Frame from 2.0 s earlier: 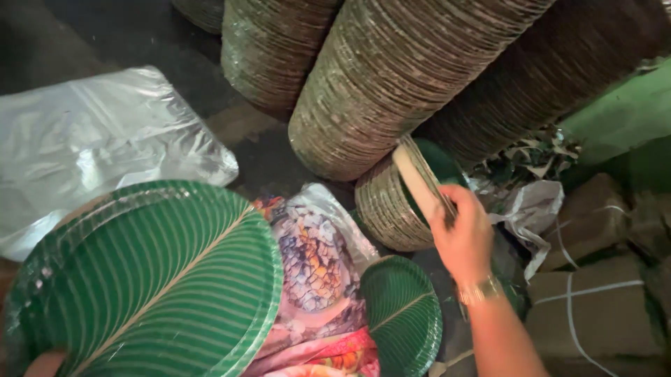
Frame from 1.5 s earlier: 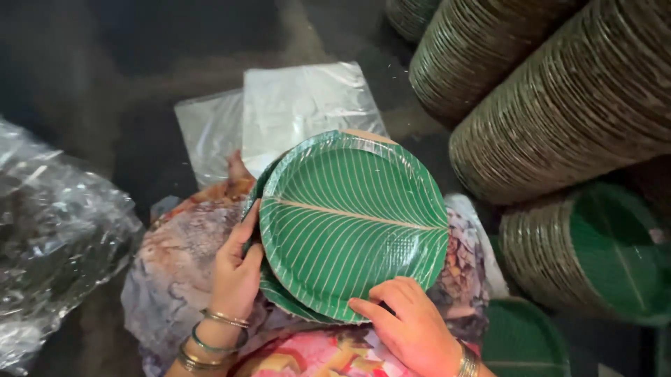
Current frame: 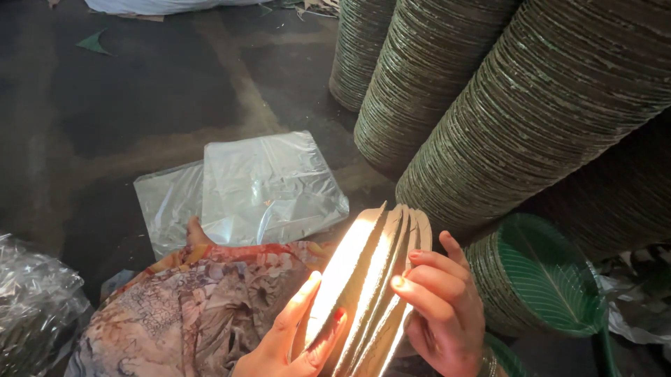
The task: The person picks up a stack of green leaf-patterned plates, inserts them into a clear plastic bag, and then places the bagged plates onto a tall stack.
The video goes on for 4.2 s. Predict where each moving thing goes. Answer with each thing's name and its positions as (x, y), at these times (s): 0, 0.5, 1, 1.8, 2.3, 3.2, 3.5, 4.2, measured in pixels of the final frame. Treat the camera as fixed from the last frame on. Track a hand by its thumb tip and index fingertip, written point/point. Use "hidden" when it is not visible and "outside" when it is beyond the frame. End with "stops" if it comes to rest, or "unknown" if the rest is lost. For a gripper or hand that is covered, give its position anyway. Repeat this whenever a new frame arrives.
stack of green leaf-patterned plates: (367, 291) (370, 291) (226, 319) (120, 345) stops
clear plastic bag: hidden hidden hidden (252, 193) (277, 208) (288, 197) (275, 204) (240, 216)
left hand: (329, 343)/(310, 288) (329, 345)/(315, 295) (130, 365)/(112, 307) (253, 185)/(255, 175) (251, 197)/(253, 187) (274, 221)/(261, 219) (283, 218)/(286, 212) (221, 178)/(225, 179)
right hand: (409, 292)/(404, 285) (395, 292)/(398, 293) (349, 311)/(360, 285) (300, 250)/(306, 226) (310, 218)/(312, 209) (323, 174)/(317, 176) (302, 186)/(296, 187) (261, 274)/(263, 256)

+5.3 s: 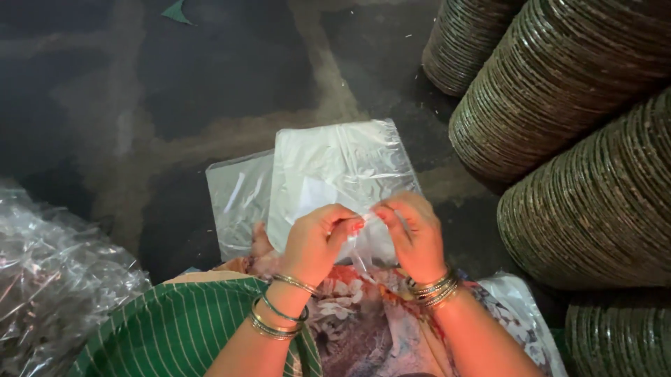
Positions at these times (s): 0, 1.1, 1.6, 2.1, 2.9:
stack of green leaf-patterned plates: (189, 337) (189, 337) (189, 337) (189, 337) (225, 376)
clear plastic bag: (356, 236) (358, 228) (415, 214) (340, 219) (169, 287)
left hand: (352, 220)/(350, 225) (335, 207)/(316, 167) (358, 206)/(369, 189) (238, 168)/(227, 168) outside/(110, 357)
right hand: (379, 211)/(386, 214) (416, 213)/(400, 191) (467, 200)/(460, 154) (444, 215)/(429, 175) (318, 316)/(287, 299)

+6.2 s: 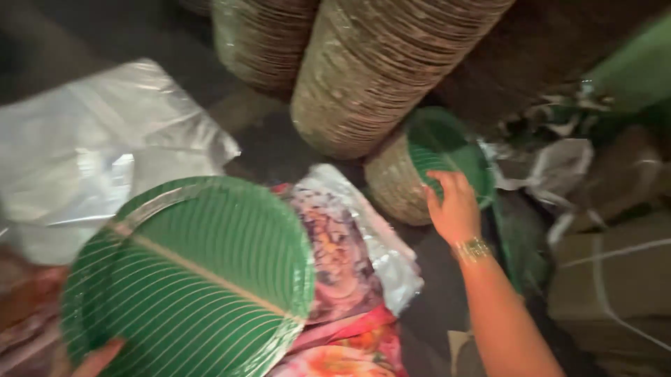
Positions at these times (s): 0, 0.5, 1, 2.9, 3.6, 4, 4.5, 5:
stack of green leaf-patterned plates: hidden hidden (221, 279) (187, 281) (84, 230) (255, 239) (292, 257) (293, 277)
small bunch of green leaf-patterned plates: (449, 157) (451, 167) (449, 164) hidden (363, 124) hidden hidden hidden
right hand: (428, 190)/(433, 174) (419, 193)/(430, 176) (447, 186)/(453, 176) unknown

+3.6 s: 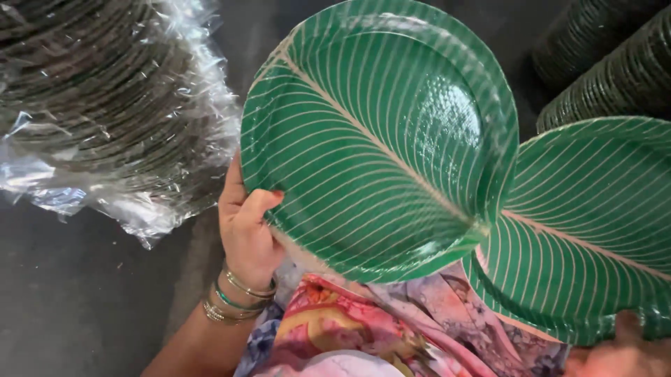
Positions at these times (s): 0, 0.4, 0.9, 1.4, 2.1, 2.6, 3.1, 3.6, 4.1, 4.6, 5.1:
stack of green leaf-patterned plates: (377, 141) (437, 236) (491, 272) (489, 286) (485, 290) (473, 297) (468, 294) (287, 241) (270, 206) stops
clear plastic bag: hidden hidden hidden hidden hidden hidden hidden (424, 134) (424, 134) (413, 161) (455, 140)
left hand: (275, 196)/(263, 136) (336, 238)/(352, 174) (414, 300)/(454, 278) (413, 293)/(446, 277) (420, 305)/(449, 294) (418, 307)/(444, 313) (395, 309)/(417, 258) (206, 245)/(208, 208) (425, 112)/(435, 92) (389, 116)/(392, 103) (438, 135)/(433, 108)
right hand: (641, 310)/(666, 298) (524, 295)/(539, 275) (561, 318)/(598, 313) (539, 311)/(585, 321) (552, 330)/(569, 307) (560, 331)/(570, 330) (543, 326)/(562, 315) (520, 311)/(547, 295) (426, 199)/(440, 185) (438, 193)/(446, 203) (473, 181)/(475, 185)

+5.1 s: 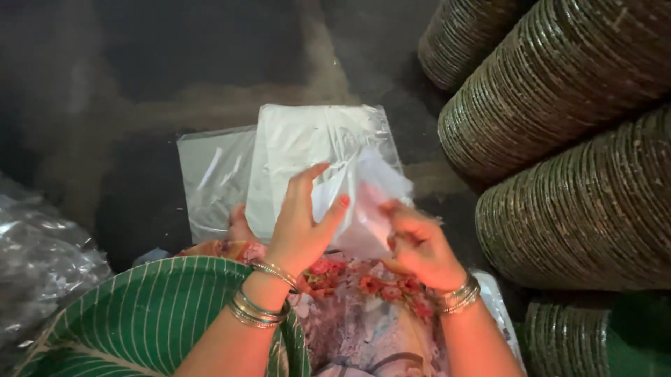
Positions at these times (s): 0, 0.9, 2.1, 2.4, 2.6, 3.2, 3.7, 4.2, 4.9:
clear plastic bag: (362, 204) (352, 216) (351, 254) (350, 250) (343, 248) (361, 226) (361, 223) (364, 217) (358, 221)
left hand: (341, 202)/(328, 169) (280, 184)/(278, 167) (350, 240)/(354, 225) (349, 234)/(343, 232) (331, 214)/(329, 207) (329, 205)/(323, 205) (362, 225)/(354, 230) (365, 233)/(358, 228) (355, 223)/(355, 207)
right hand: (395, 241)/(399, 244) (461, 191)/(454, 193) (372, 235)/(366, 224) (368, 248)/(371, 221) (362, 257)/(365, 250) (326, 272)/(337, 258) (390, 233)/(390, 246) (389, 240)/(414, 218) (393, 248)/(379, 234)

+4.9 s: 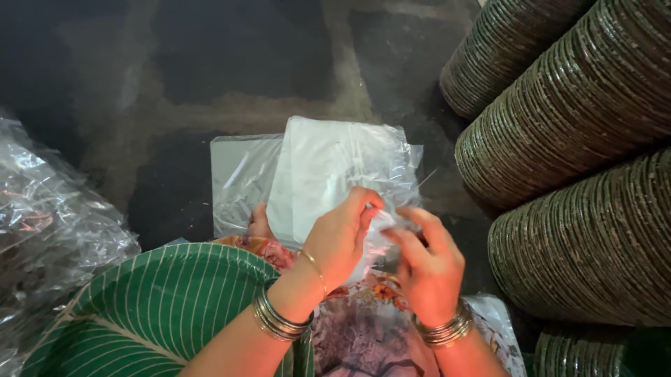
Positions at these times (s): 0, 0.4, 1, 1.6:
clear plastic bag: (377, 215) (380, 216) (408, 212) (319, 148)
left hand: (375, 218)/(375, 203) (390, 230)/(377, 197) (319, 190)/(320, 180) (160, 80)/outside
right hand: (406, 244)/(395, 228) (406, 239)/(397, 208) (505, 214)/(507, 184) (442, 167)/(443, 119)

